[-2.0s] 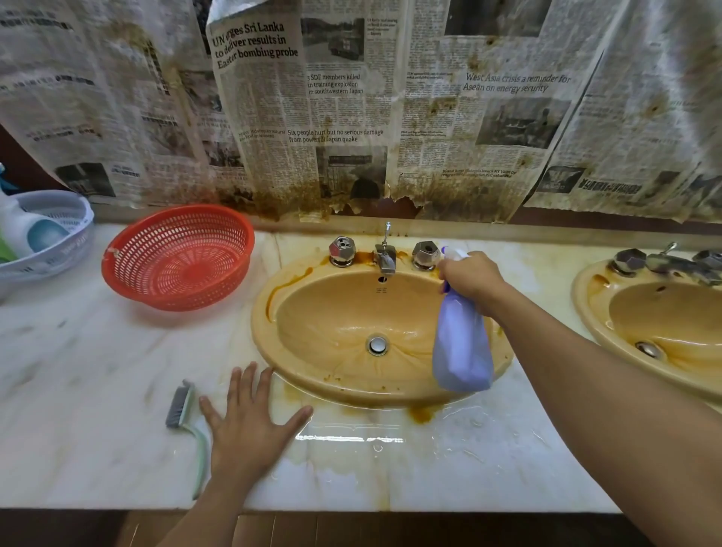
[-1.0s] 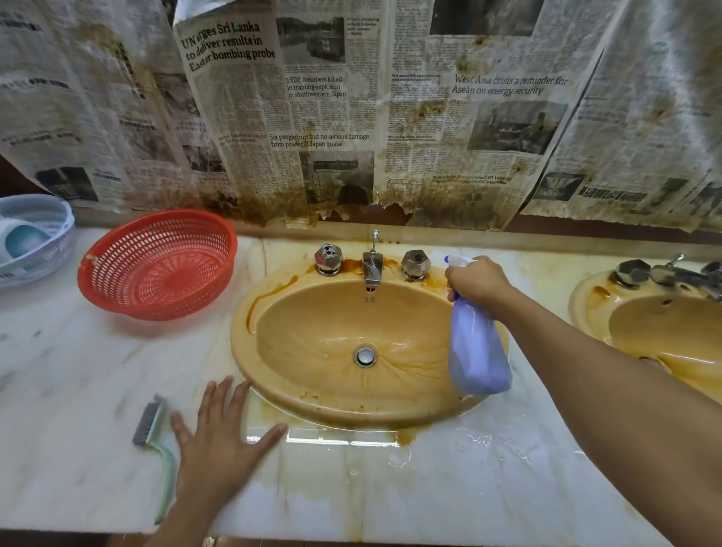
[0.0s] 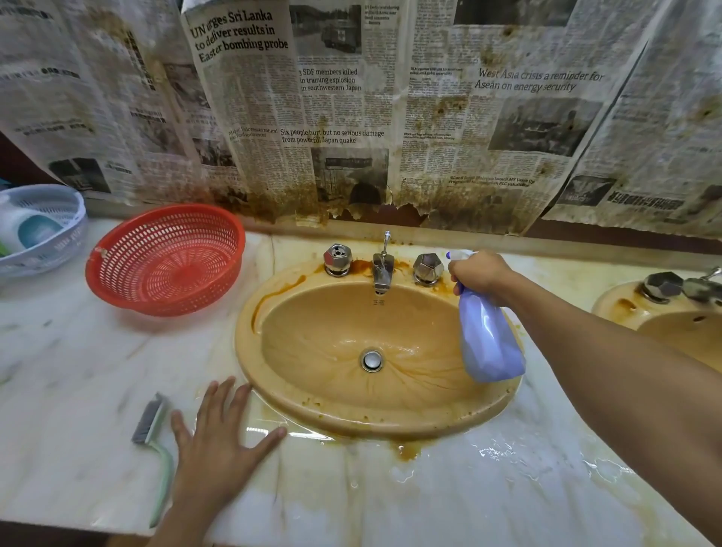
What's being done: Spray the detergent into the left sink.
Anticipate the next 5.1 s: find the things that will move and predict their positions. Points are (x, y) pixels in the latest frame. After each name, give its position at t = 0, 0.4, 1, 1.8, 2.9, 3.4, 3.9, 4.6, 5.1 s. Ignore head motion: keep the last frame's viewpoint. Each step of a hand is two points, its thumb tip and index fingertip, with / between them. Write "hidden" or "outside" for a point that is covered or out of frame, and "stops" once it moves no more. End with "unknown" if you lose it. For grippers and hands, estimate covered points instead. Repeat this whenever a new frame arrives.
purple spray bottle: (486, 328) (436, 329) (424, 337) (416, 324) (385, 311) (388, 315) (388, 328) (362, 358) (353, 354)
right hand: (458, 273)/(452, 287) (403, 267)/(401, 280) (390, 275)/(389, 289) (382, 275)/(381, 284) (354, 260)/(349, 275) (350, 261)/(348, 277) (358, 266)/(364, 277) (329, 295)/(323, 311) (318, 293)/(318, 303)

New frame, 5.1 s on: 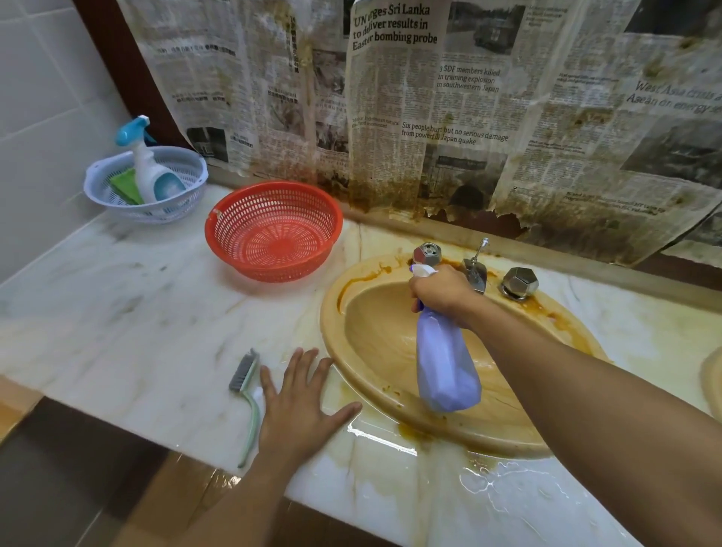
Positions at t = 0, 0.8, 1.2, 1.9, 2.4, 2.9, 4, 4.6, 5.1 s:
purple spray bottle: (443, 352) (420, 388) (413, 374) (407, 395) (398, 444) (409, 490) outside outside outside
left hand: (358, 400)/(328, 360) (357, 400)/(327, 359) (355, 400)/(326, 360) (354, 399)/(326, 359) (355, 400)/(326, 357) (352, 403)/(325, 356) (345, 406)/(313, 353) stops
right hand: (418, 285)/(414, 296) (389, 317)/(386, 330) (392, 304)/(385, 314) (370, 327)/(366, 333) (371, 359)/(366, 368) (377, 393)/(372, 418) (439, 475)/(434, 500) (490, 496)/(490, 512) (459, 472)/(461, 473)

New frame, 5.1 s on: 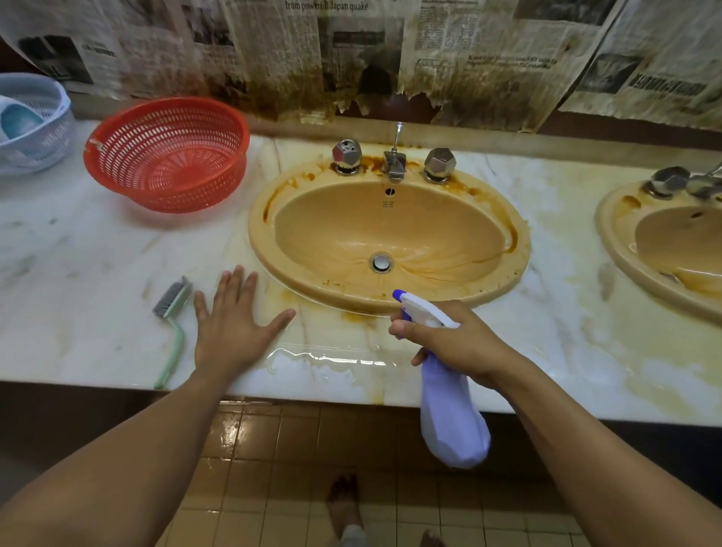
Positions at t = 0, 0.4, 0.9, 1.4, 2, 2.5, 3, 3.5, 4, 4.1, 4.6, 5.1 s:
purple spray bottle: (449, 397) (422, 391) (466, 405) (537, 422) (502, 431) (495, 425) (548, 414) (563, 394) (571, 389) (570, 387) (597, 355) (610, 340)
left hand: (289, 306)/(250, 271) (289, 306)/(250, 271) (288, 306)/(250, 272) (302, 291)/(260, 271) (311, 295)/(262, 269) stops
right hand: (394, 322)/(397, 324) (368, 309)/(376, 322) (413, 316)/(416, 322) (522, 326)/(521, 341) (458, 334)/(458, 343) (446, 326)/(450, 334) (532, 318)/(531, 329) (548, 301)/(546, 306) (552, 303)/(550, 311) (551, 300)/(548, 308) (560, 265)/(565, 278) (553, 264)/(563, 275)

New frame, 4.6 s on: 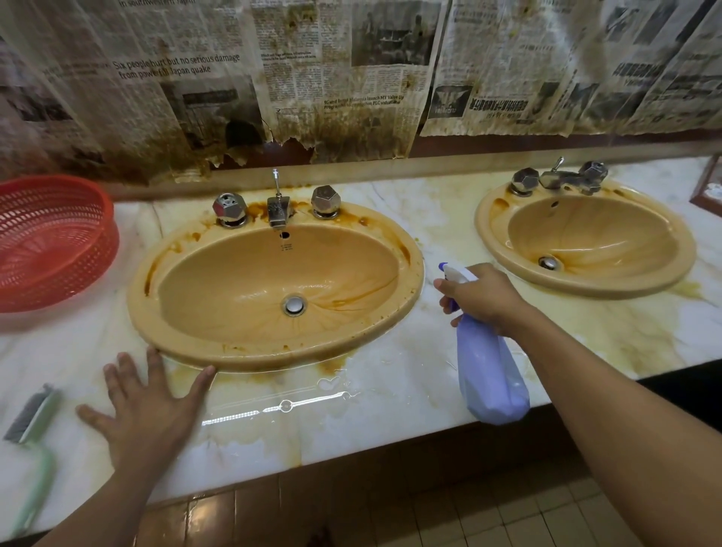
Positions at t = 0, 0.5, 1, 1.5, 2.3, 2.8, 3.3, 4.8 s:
purple spray bottle: (485, 359) (494, 341) (480, 375) (479, 303) (464, 292) (479, 307) (477, 309) (443, 285)
right hand: (437, 282)/(445, 292) (434, 281)/(446, 289) (417, 315)/(423, 318) (432, 253)/(437, 258) (421, 240)/(427, 249) (429, 254)/(436, 264) (426, 253)/(434, 262) (397, 233)/(404, 239)

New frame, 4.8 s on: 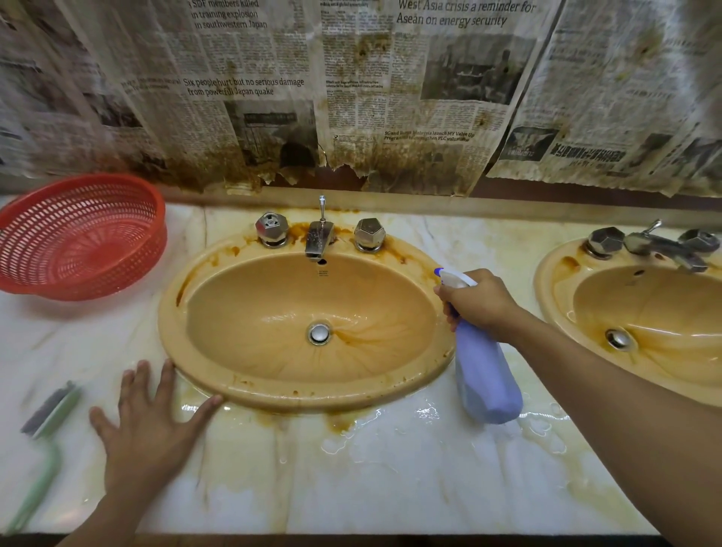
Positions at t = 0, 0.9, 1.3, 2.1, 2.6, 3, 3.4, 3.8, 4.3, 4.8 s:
purple spray bottle: (482, 361) (428, 339) (410, 339) (407, 419) (369, 420) (441, 370) (490, 364) (525, 372) (534, 400) (514, 423)
right hand: (439, 290)/(445, 298) (378, 271)/(388, 276) (352, 275)/(363, 279) (352, 333)/(359, 341) (291, 356)/(302, 362) (350, 349)/(366, 352) (402, 358)/(420, 356) (442, 336)/(450, 329) (449, 335)/(461, 339) (438, 339)/(455, 346)

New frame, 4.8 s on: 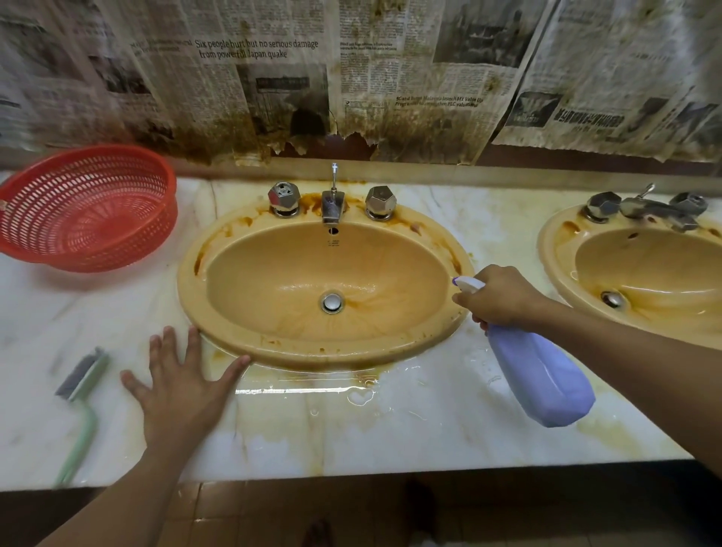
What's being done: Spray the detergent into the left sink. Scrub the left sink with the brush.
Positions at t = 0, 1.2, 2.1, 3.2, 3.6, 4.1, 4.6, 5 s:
purple spray bottle: (531, 364) (411, 348) (392, 361) (553, 361) (558, 351) (551, 352) stops
green scrub brush: (85, 409) (85, 409) (85, 409) (66, 400) (114, 381) (302, 326) (323, 305) (363, 302)
left hand: (242, 354)/(190, 326) (241, 354)/(190, 326) (238, 356)/(188, 328) (116, 413)/(43, 427) (138, 399)/(122, 402) (311, 341)/(304, 339) (312, 318)/(326, 317) (220, 322)/(191, 295)
right hand: (457, 293)/(473, 300) (351, 279)/(362, 293) (314, 291)/(333, 300) (576, 297)/(582, 292) (544, 320)/(574, 320) (367, 357)/(360, 344) (329, 313)/(314, 320) (369, 298)/(375, 314)

